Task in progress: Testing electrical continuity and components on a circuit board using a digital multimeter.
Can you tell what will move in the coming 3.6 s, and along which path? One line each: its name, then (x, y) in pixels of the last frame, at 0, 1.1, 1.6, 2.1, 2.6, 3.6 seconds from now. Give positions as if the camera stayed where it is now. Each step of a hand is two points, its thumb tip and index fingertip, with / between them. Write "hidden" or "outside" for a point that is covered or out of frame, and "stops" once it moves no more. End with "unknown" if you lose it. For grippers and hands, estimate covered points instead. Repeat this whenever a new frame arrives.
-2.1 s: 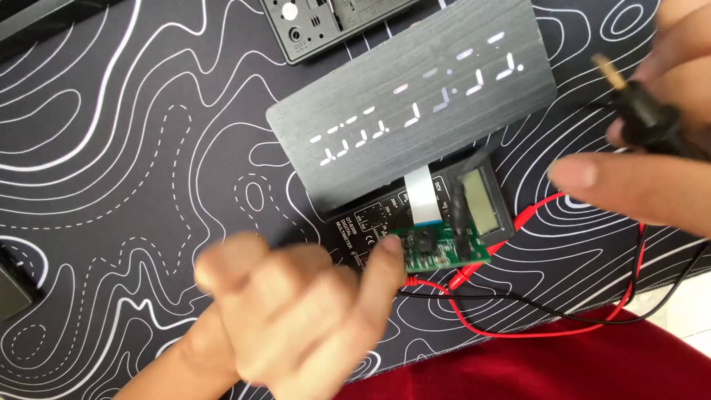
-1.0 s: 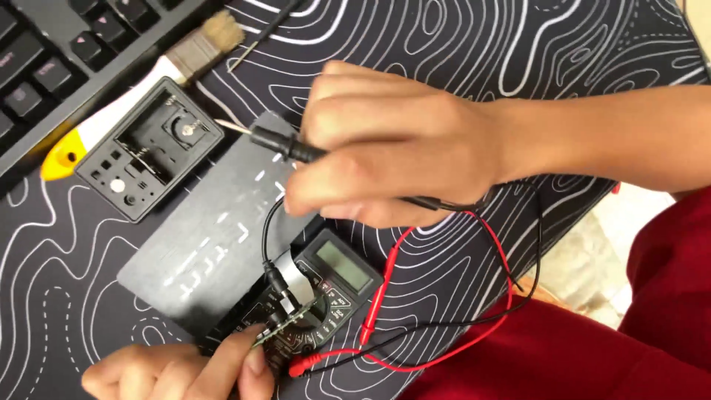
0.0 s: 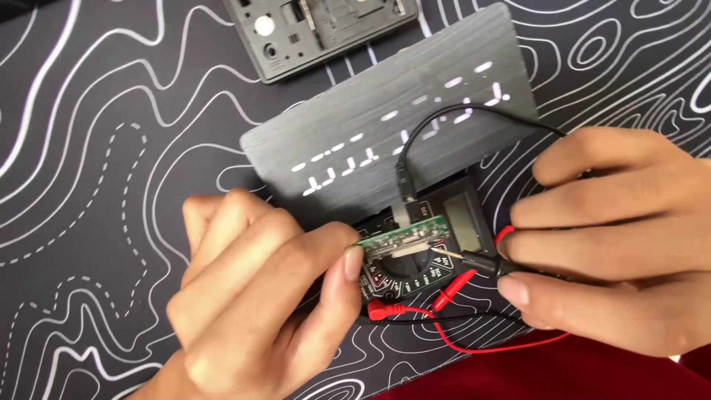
black multimeter probe: (509, 268) (509, 229) (505, 219) (502, 218) (578, 208) (536, 206)
left hand: (349, 242)/(349, 248) (340, 239)/(340, 244) (338, 238)/(342, 242) (342, 240)/(343, 246) (338, 240)/(343, 255) (321, 219)/(339, 225)
right hand: (509, 291)/(517, 288) (550, 253)/(510, 236) (558, 228)/(506, 217) (563, 231)/(510, 217) (576, 237)/(588, 203) (632, 231)/(552, 180)

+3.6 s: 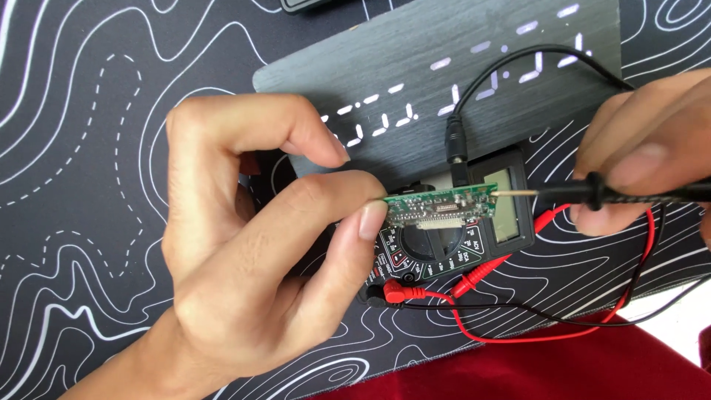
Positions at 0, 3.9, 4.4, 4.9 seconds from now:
black multimeter probe: (594, 192) hidden hidden (555, 192)
small green circuit board: (439, 207) (456, 184) (463, 179) (462, 177)
left hand: (355, 190)/(371, 198) (445, 270)/(441, 247) (442, 231)/(436, 222) (442, 233)/(443, 218)

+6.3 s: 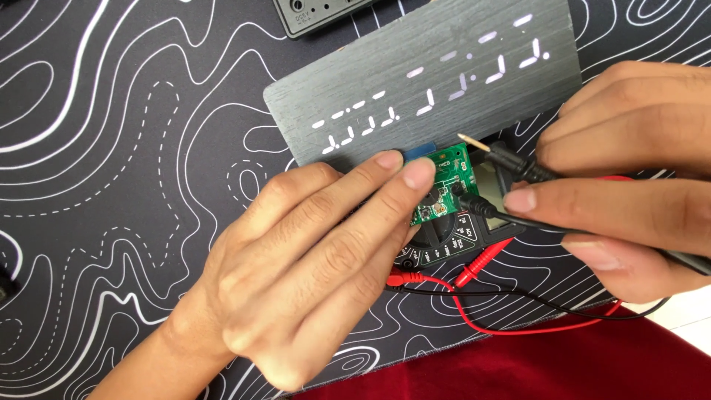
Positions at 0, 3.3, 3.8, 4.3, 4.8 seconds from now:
black multimeter probe: (531, 170) hidden hidden (541, 125) (511, 206)
small green circuit board: (435, 184) (416, 164) (417, 170) (416, 167) (424, 188)
left hand: (415, 202)/(406, 215) (395, 189)/(385, 184) (398, 200)/(383, 193) (401, 194)/(379, 190) (407, 210)/(385, 223)

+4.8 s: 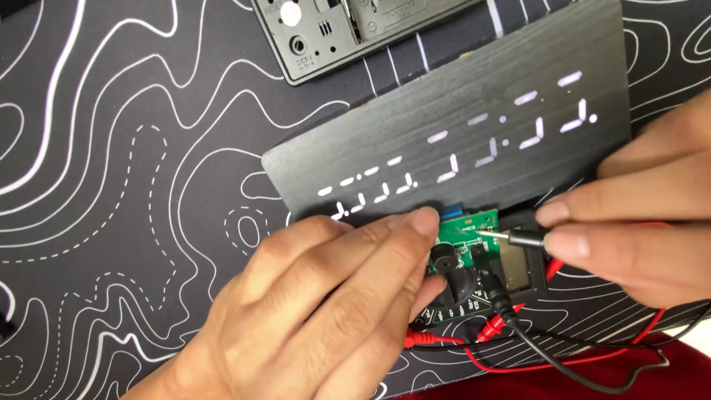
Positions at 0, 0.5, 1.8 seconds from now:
right hand: (571, 243)/(564, 243) (586, 238)/(563, 237) (584, 233)/(558, 231)

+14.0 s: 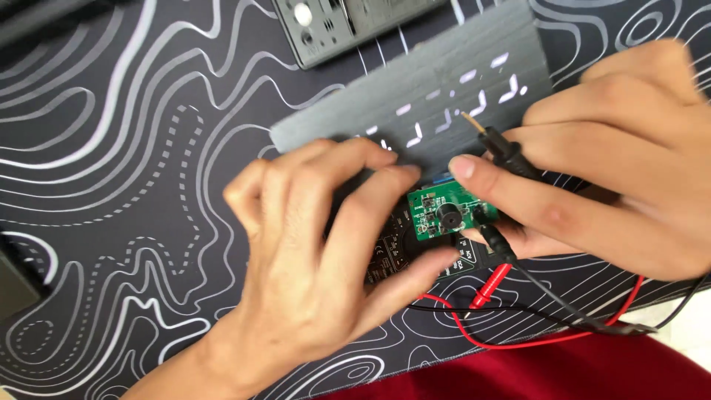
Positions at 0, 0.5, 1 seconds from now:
black multimeter probe: (511, 156) (484, 158) (490, 160)
small green circuit board: (450, 209) (460, 225) (465, 230)
left hand: (454, 250)/(404, 171) (436, 290)/(438, 256) (444, 299)/(432, 264)
right hand: (472, 225)/(458, 160) (471, 240)/(452, 170) (472, 255)/(456, 188)

